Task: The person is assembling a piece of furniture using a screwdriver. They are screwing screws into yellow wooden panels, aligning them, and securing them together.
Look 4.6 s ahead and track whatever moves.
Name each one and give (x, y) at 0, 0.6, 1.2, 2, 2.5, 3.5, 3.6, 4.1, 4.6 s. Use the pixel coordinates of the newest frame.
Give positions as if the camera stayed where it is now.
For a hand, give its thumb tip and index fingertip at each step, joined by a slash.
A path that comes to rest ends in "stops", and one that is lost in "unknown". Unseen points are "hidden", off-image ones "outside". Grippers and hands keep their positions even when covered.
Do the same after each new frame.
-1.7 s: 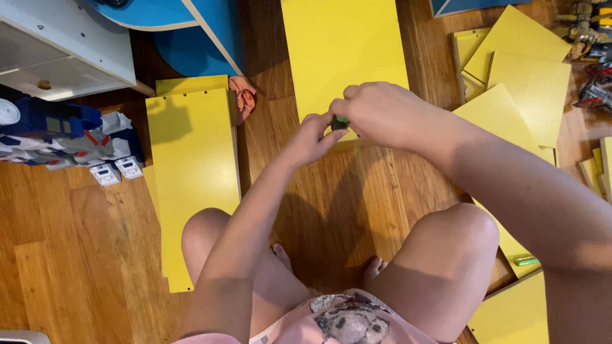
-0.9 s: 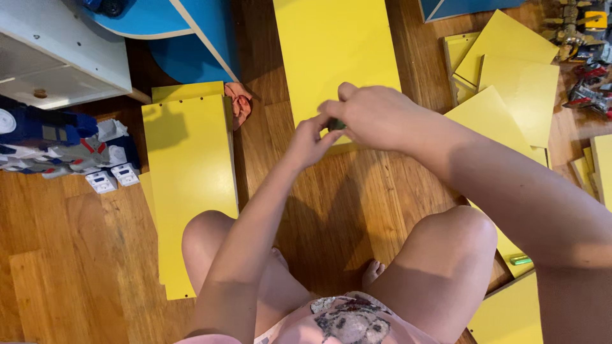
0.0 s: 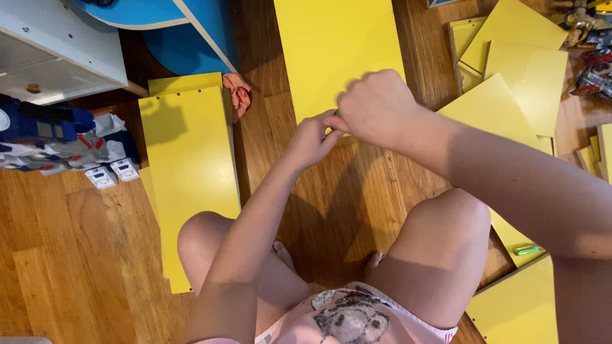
green and black screwdriver: (338, 115) (334, 125) (330, 119) (331, 116) (331, 120) (334, 128) (330, 129) (332, 126) (330, 135)
left hand: (344, 134)/(340, 124) (342, 133)/(335, 128) (343, 140)/(336, 143) (343, 131)/(339, 120) (345, 142)/(341, 139) (341, 147)/(336, 140) (342, 145)/(335, 142) (342, 140)/(336, 126) (337, 142)/(324, 144)
right hand: (336, 130)/(351, 114) (343, 128)/(340, 115) (328, 135)/(353, 123) (333, 125)/(348, 109) (325, 134)/(351, 119) (337, 145)/(347, 124) (325, 141)/(349, 121) (335, 139)/(347, 119) (337, 144)/(338, 130)

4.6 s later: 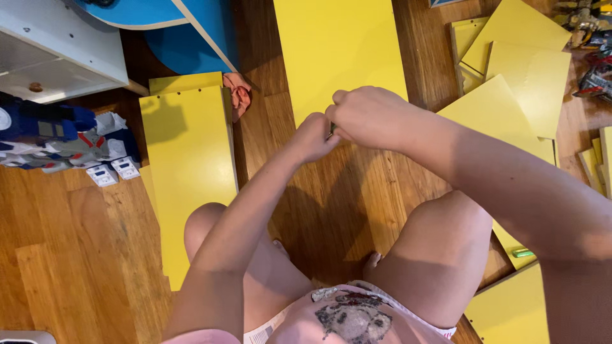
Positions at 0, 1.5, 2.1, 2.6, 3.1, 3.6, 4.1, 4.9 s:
green and black screwdriver: (333, 127) (329, 118) (324, 127) (333, 117) (329, 112) (425, 131) (414, 144) (401, 155)
long yellow wooden panel with screws: (340, 54) (340, 54) (340, 54) (340, 54) (340, 54) (353, 60) (350, 29) outside
left hand: (340, 135)/(327, 137) (347, 136)/(347, 135) (348, 128)/(346, 131) (345, 143)/(345, 140) (339, 133)/(339, 114) (313, 131)/(308, 120) (306, 129)/(299, 116) (297, 122)/(293, 109)
right hand: (341, 136)/(342, 122) (313, 124)/(320, 134) (299, 120)/(303, 127) (319, 102)/(322, 124) (309, 107)/(317, 109) (410, 90)/(411, 91) (403, 111)/(403, 110) (398, 119)/(399, 116)

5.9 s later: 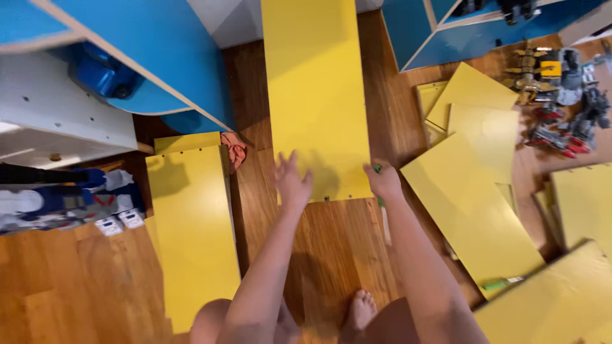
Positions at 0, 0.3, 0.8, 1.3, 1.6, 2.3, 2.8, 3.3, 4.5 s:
green and black screwdriver: (382, 199) (376, 168) (295, 98) (272, 79) (271, 80) (295, 83) (326, 88) (336, 112) (292, 170)
long yellow wooden panel with screws: (315, 92) (317, 59) (317, 59) (321, 84) (319, 78) (329, 97) (343, 119) (341, 126) (350, 132)
left hand: (315, 171)/(295, 147) (386, 189)/(353, 139) (312, 96)/(305, 117) (280, 75)/(273, 85) (280, 78)/(274, 87) (299, 84)/(295, 94) (328, 95)/(320, 97) (336, 117)/(328, 113) (301, 164)/(300, 167)
right hand: (365, 165)/(374, 162) (389, 126)/(385, 135) (383, 36)/(367, 53) outside outside (403, 18)/(391, 26) (443, 100)/(427, 101) (443, 127)/(428, 124) (457, 190)/(444, 181)

